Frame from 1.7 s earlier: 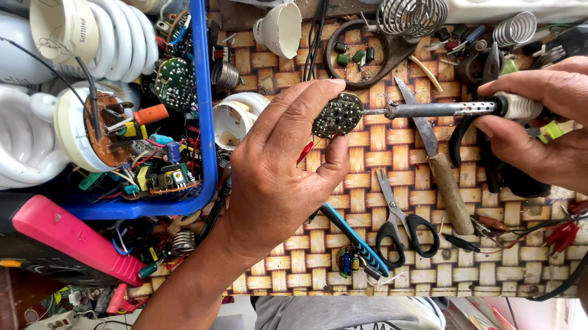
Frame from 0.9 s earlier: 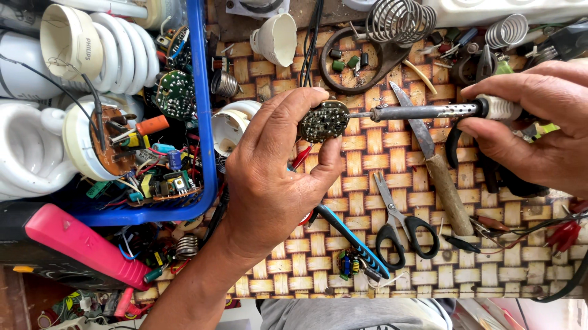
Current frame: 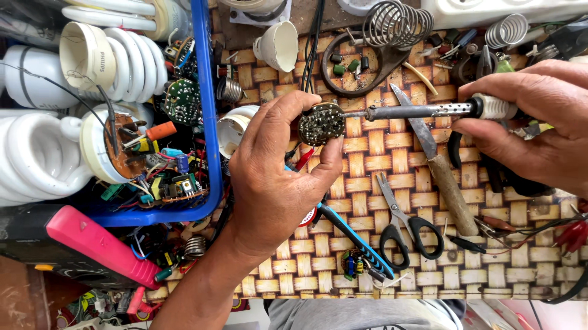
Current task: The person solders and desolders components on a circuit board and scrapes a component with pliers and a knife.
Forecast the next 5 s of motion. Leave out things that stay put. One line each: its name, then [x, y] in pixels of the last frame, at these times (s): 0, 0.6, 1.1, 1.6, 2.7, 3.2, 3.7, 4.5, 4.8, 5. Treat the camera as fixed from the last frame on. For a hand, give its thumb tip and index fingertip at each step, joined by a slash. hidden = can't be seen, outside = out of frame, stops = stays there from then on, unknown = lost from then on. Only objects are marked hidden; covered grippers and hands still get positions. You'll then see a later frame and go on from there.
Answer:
right hand: [457, 127]/[468, 85] [452, 125]/[469, 82] [455, 127]/[467, 87] [456, 122]/[467, 86] [453, 126]/[462, 89] [453, 122]/[459, 92] [453, 121]/[459, 92] [467, 115]/[468, 89] [462, 118]/[463, 92] [463, 118]/[462, 92]

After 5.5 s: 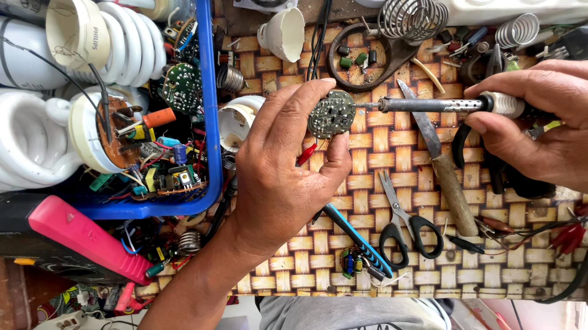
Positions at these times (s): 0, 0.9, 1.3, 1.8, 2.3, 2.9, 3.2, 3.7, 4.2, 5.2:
small round green circuit board: [332, 114] [335, 116] [337, 115] [355, 128] [342, 119] [339, 120] [339, 121] [337, 120] [335, 122] [353, 121]
soldering iron: [458, 105] [458, 109] [471, 91] [465, 84] [473, 102] [457, 113] [458, 112] [454, 111] [453, 111] [441, 114]
left hand: [335, 131]/[327, 86] [335, 134]/[332, 84] [339, 130]/[329, 94] [370, 143]/[347, 103] [365, 135]/[333, 87] [364, 131]/[334, 95] [364, 131]/[334, 95] [358, 128]/[332, 97] [354, 126]/[327, 101] [359, 147]/[344, 133]
right hand: [470, 118]/[470, 90] [467, 122]/[475, 89] [482, 112]/[485, 80] [482, 107]/[476, 82] [491, 124]/[497, 81] [474, 128]/[482, 88] [472, 129]/[480, 86] [469, 127]/[478, 87] [462, 125]/[478, 86] [432, 155]/[447, 112]

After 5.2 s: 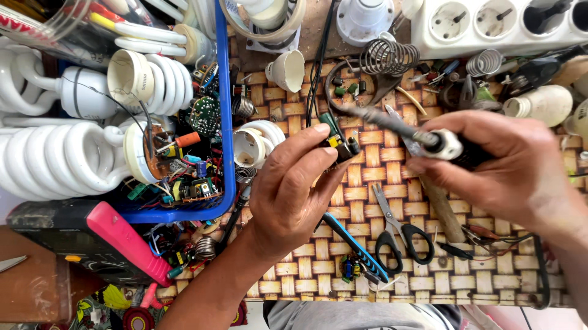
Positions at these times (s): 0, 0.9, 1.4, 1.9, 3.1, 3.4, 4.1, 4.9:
small round green circuit board: [340, 144] [378, 171] [356, 154] [331, 140] [334, 145] [338, 147] [341, 147] [343, 150]
soldering iron: [418, 137] [412, 135] [434, 123] [440, 121] [435, 120] [444, 118] [449, 121] [442, 124]
left hand: [347, 165]/[331, 153] [371, 189]/[374, 151] [339, 156]/[353, 133] [316, 137]/[330, 120] [324, 143]/[332, 122] [326, 145]/[336, 125] [329, 144]/[338, 124] [331, 147]/[343, 131]
right hand: [412, 171]/[424, 135] [396, 177]/[402, 157] [431, 154]/[440, 112] [452, 137]/[467, 99] [438, 129]/[451, 98] [443, 131]/[465, 93] [459, 138]/[468, 94] [455, 139]/[464, 96]

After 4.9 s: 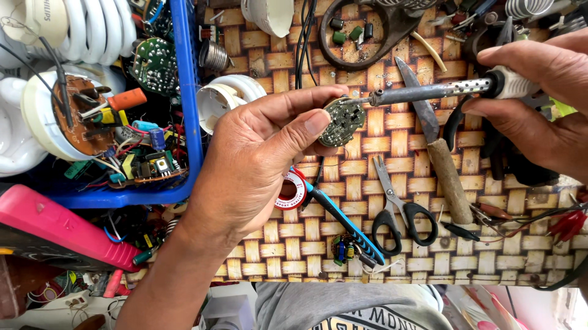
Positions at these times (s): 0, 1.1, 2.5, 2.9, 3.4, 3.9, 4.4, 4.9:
small round green circuit board: [341, 121] [351, 130] [342, 119] [344, 128] [347, 132] [349, 135] [347, 128] [343, 124]
soldering iron: [461, 87] [473, 92] [460, 85] [459, 90] [462, 93] [465, 95] [465, 89] [480, 71]
left hand: [326, 117]/[341, 94] [339, 143]/[340, 107] [327, 118]/[341, 86] [333, 133]/[336, 101] [335, 141]/[332, 106] [338, 146]/[335, 111] [339, 144]/[325, 107] [327, 126]/[312, 104]
right hand: [476, 106]/[494, 50] [486, 113]/[502, 53] [462, 98]/[487, 45] [461, 107]/[486, 53] [465, 106]/[488, 54] [466, 110]/[489, 54] [467, 105]/[489, 52] [478, 88]/[509, 36]

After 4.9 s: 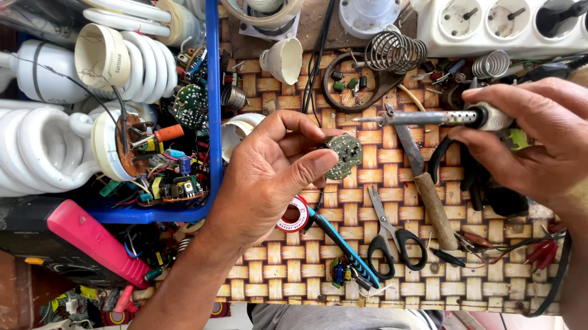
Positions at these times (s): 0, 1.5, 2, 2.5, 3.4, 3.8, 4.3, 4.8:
small round green circuit board: [342, 156] [320, 147] [315, 155] [318, 155] [315, 151] [317, 148] [312, 145] [309, 142]
soldering iron: [453, 117] [444, 129] [438, 134] [443, 139] [433, 133] [429, 129] [422, 129] [412, 134]
left hand: [329, 158]/[317, 139] [343, 159]/[323, 126] [339, 153]/[318, 137] [344, 157]/[322, 140] [341, 152]/[317, 127] [342, 152]/[314, 126] [342, 152]/[308, 121] [339, 149]/[306, 122]
right hand: [452, 131]/[474, 92] [462, 144]/[472, 98] [455, 149]/[460, 105] [461, 154]/[464, 108] [448, 145]/[458, 104] [435, 140]/[455, 102] [430, 141]/[452, 108] [423, 148]/[441, 113]

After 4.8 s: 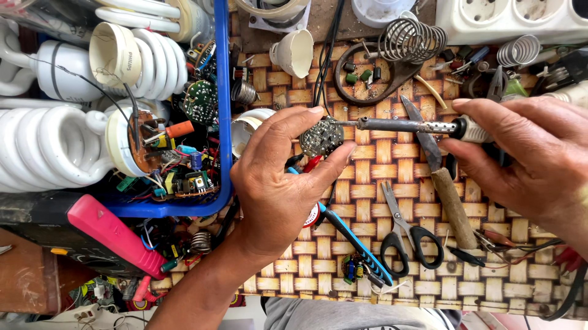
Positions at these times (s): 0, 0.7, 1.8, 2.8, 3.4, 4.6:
small round green circuit board: [321, 137] [323, 138] [324, 138] [323, 136] [323, 136] [328, 147]
soldering iron: [430, 127] [430, 127] [432, 126] [446, 116] [446, 124] [446, 132]
left hand: [352, 144]/[317, 117] [352, 142]/[316, 120] [354, 144]/[318, 116] [354, 142]/[321, 115] [345, 139]/[327, 113] [349, 148]/[330, 126]
right hand: [442, 141]/[462, 104] [441, 137]/[459, 103] [443, 139]/[464, 103] [457, 132]/[475, 93] [458, 133]/[470, 102] [456, 140]/[464, 113]

